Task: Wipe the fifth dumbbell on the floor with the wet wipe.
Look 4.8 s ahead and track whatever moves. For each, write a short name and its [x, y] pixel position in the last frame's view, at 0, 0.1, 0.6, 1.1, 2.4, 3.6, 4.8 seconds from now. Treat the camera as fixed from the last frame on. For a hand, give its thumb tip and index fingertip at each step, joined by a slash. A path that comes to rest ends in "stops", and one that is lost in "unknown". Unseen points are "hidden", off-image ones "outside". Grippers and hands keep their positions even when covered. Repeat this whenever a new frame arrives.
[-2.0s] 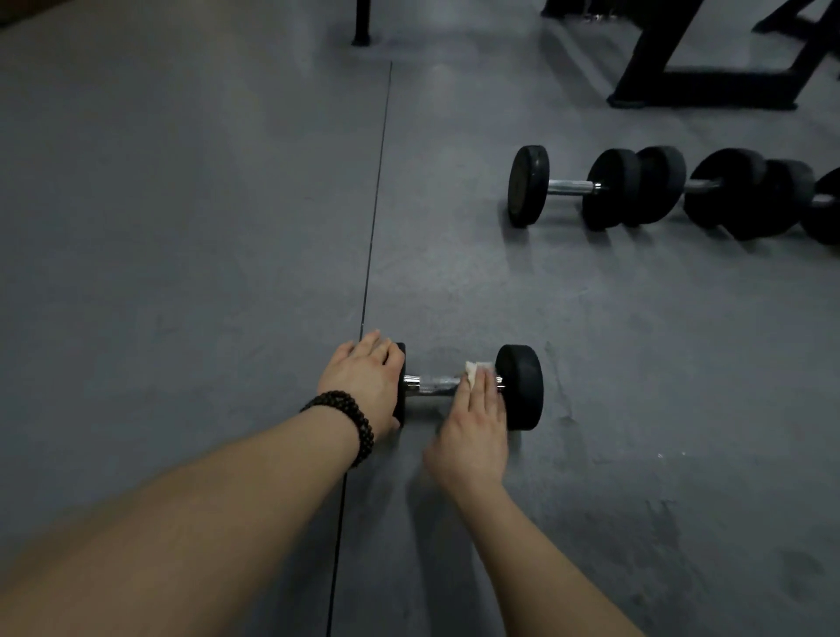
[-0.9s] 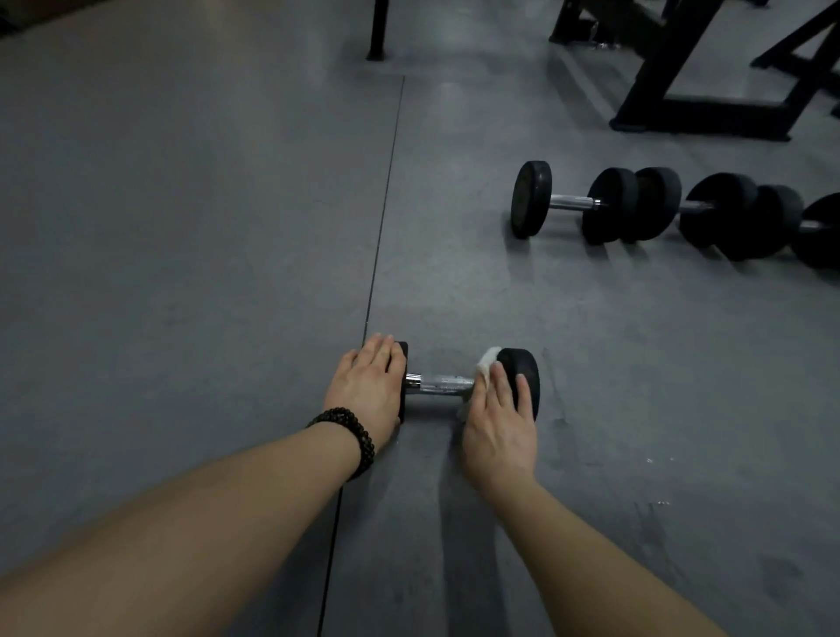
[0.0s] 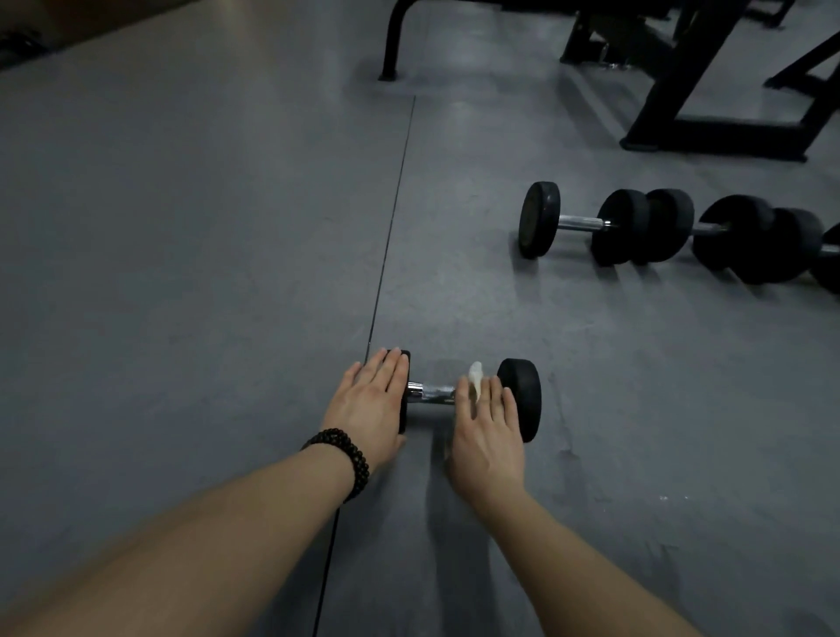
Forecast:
small black dumbbell with chrome handle: [451, 394] [452, 393] [454, 390] [454, 389] [453, 387] [459, 374] [456, 364]
white wet wipe: [475, 378] [479, 374] [460, 374] [430, 392] [452, 369] hidden [426, 349]
left hand: [412, 425]/[403, 343] [410, 420]/[402, 341] [415, 412]/[403, 336] [407, 414]/[402, 338] [403, 412]/[405, 335] [405, 387]/[405, 321] [407, 369]/[406, 307]
right hand: [454, 430]/[469, 371] [457, 439]/[473, 377] [420, 445]/[449, 375] [439, 428]/[435, 358] [452, 419]/[456, 366] [477, 374]/[474, 377] [409, 406]/[425, 353]

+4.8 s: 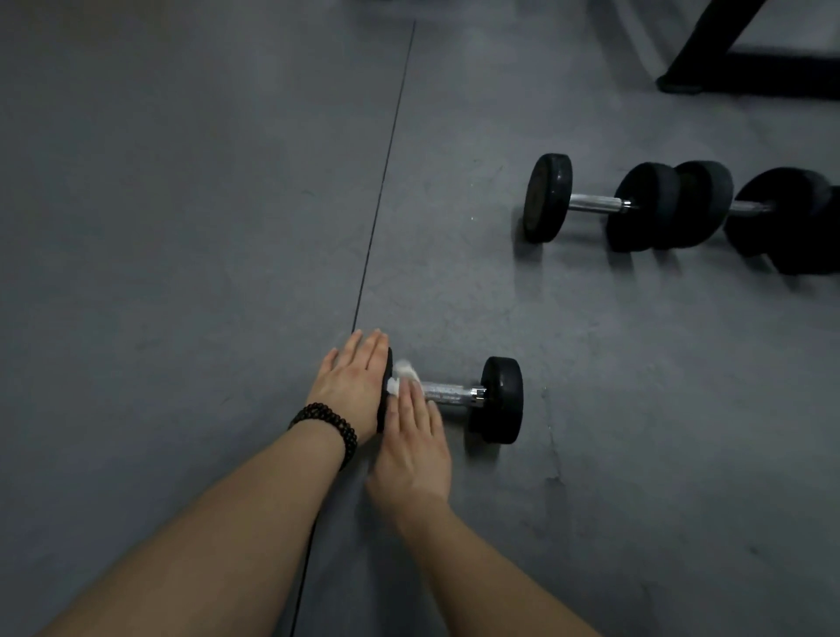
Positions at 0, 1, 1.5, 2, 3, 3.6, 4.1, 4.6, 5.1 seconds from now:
small black dumbbell with chrome handle: [436, 393] [437, 380] [437, 376] [438, 369] [435, 357] [437, 335] stops
white wet wipe: [403, 377] [427, 362] [431, 349] [451, 356] [464, 340] [408, 317] [467, 318] [452, 316] [429, 313]
left hand: [383, 397]/[381, 327] [380, 396]/[387, 328] [378, 393]/[387, 324] [387, 402]/[389, 318] [386, 381]/[387, 315] [386, 336]/[392, 279] [384, 340]/[392, 277] [383, 342]/[390, 275] [384, 334]/[390, 270]
right hand: [383, 441]/[402, 383] [401, 415]/[414, 363] [424, 403]/[428, 352] [434, 409]/[452, 364] [444, 378]/[467, 336] [394, 374]/[406, 315] [438, 362]/[466, 312] [424, 368]/[448, 320] [414, 362]/[430, 307]

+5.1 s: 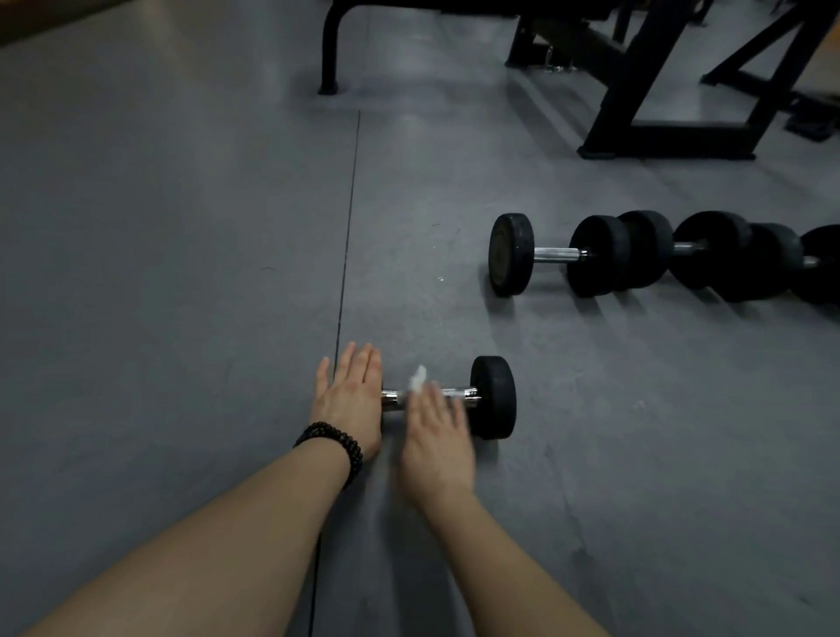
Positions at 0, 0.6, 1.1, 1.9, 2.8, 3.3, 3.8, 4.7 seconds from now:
small black dumbbell with chrome handle: [428, 398] [425, 398] [424, 379] [425, 369] [424, 371] [424, 365] [424, 344] [421, 333]
white wet wipe: [417, 381] [458, 379] [428, 359] [406, 350] [456, 357] [437, 358] [441, 330] [402, 319]
left hand: [370, 410]/[370, 339] [359, 455]/[368, 389] [393, 421]/[370, 332] [370, 374]/[369, 319] [369, 386]/[371, 321] [365, 425]/[372, 358] [364, 382]/[378, 320] [372, 353]/[381, 290]
right hand: [408, 437]/[418, 374] [423, 437]/[447, 377] [388, 426]/[419, 365] [393, 411]/[404, 353] [427, 407]/[447, 348] [426, 406]/[436, 344] [418, 374]/[445, 319] [387, 373]/[393, 323]

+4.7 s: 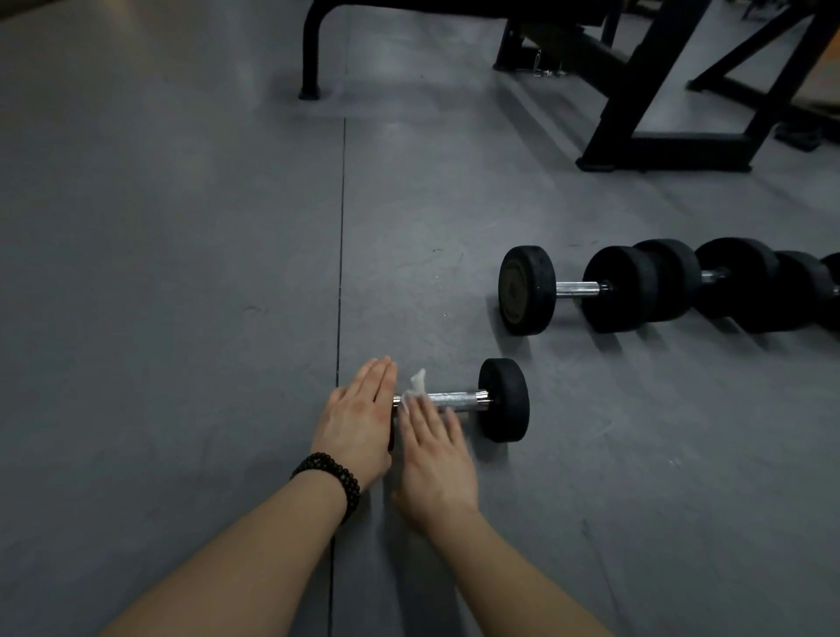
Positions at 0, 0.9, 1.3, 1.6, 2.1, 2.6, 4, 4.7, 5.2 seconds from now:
small black dumbbell with chrome handle: [440, 402] [439, 399] [440, 398] [438, 396] [437, 369] [435, 363] [438, 358] [433, 334] [432, 326]
white wet wipe: [416, 385] [411, 390] [430, 396] [460, 396] [402, 371] [439, 350] [440, 331] [430, 330] [412, 325]
left hand: [383, 427]/[391, 352] [385, 418]/[389, 351] [381, 421]/[389, 348] [378, 418]/[382, 342] [379, 387]/[382, 324] [384, 385]/[382, 317] [395, 397]/[382, 309] [401, 360]/[386, 289] [396, 338]/[388, 286]
right hand: [401, 452]/[406, 390] [405, 444]/[421, 380] [451, 435]/[451, 384] [472, 415]/[477, 367] [418, 406]/[416, 353] [428, 387]/[442, 337] [445, 375]/[441, 329] [434, 375]/[421, 327] [412, 375]/[412, 342]

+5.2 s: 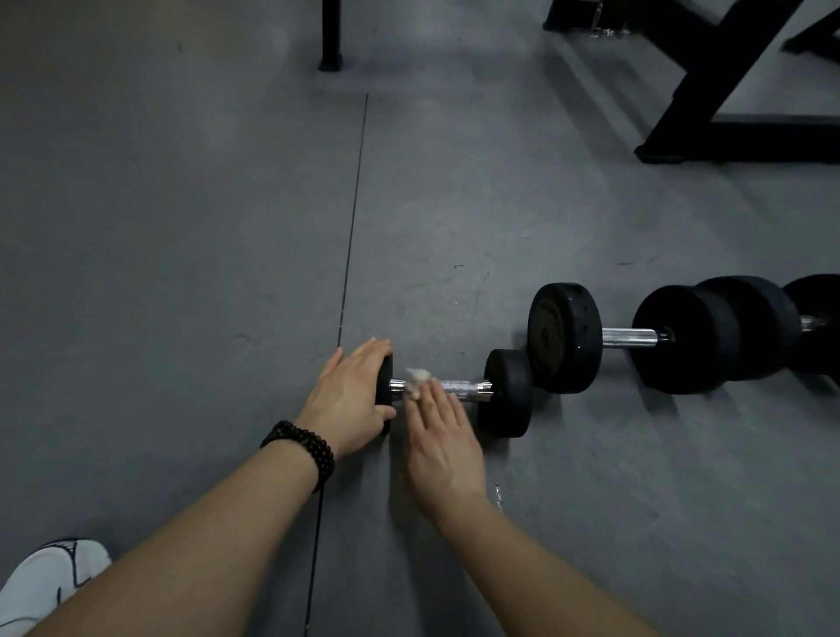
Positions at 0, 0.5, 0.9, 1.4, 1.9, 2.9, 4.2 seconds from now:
small black dumbbell with chrome handle: [440, 390] [439, 392] [439, 392] [439, 392] [439, 390] [437, 381] [437, 357]
white wet wipe: [417, 381] [451, 373] [448, 373] [469, 370] [440, 367] [445, 360] [472, 340]
left hand: [394, 403]/[389, 336] [395, 407]/[389, 339] [394, 411]/[390, 343] [393, 410]/[388, 339] [386, 423]/[389, 339] [389, 408]/[385, 328] [381, 373]/[386, 308]
right hand: [413, 447]/[416, 400] [434, 425]/[448, 373] [431, 429]/[442, 370] [449, 418]/[454, 364] [416, 424]/[431, 365] [422, 426]/[436, 357] [431, 402]/[447, 342]

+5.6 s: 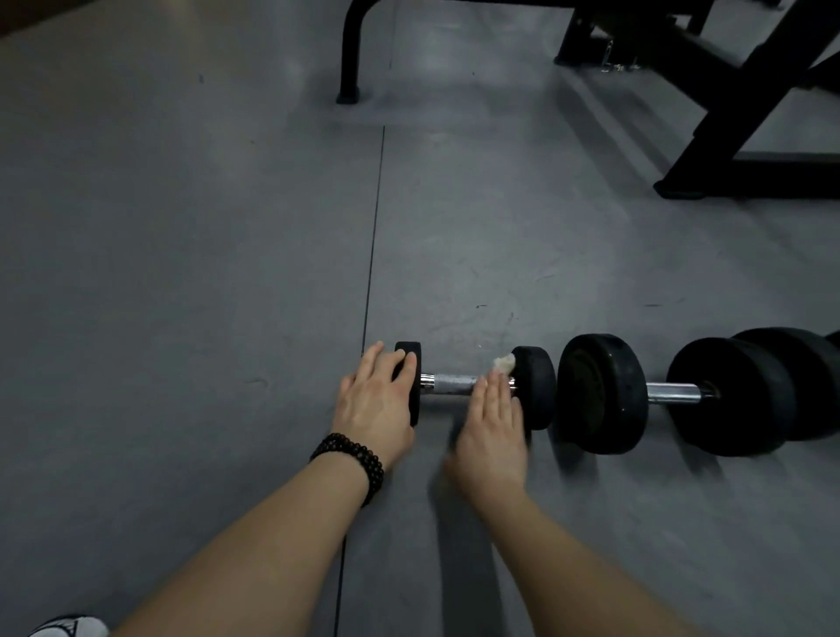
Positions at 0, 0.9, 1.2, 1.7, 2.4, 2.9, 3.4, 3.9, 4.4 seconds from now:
small black dumbbell with chrome handle: [469, 385] [469, 387] [469, 385] [470, 390] [470, 399] [474, 411] [507, 377] stops
white wet wipe: [504, 365] [504, 365] [498, 360] [445, 365] [496, 371] [502, 379] [538, 268] hidden hidden
left hand: [408, 415]/[410, 345] [410, 416]/[409, 345] [412, 414]/[411, 345] [413, 426]/[408, 353] [405, 444]/[408, 364] [408, 456]/[407, 384] [472, 321]/[435, 249] unknown
right hand: [462, 426]/[487, 370] [458, 427]/[486, 367] [450, 421]/[479, 361] [436, 410]/[439, 362] [479, 412]/[478, 366] [495, 436]/[492, 377] [507, 355]/[529, 264] unknown

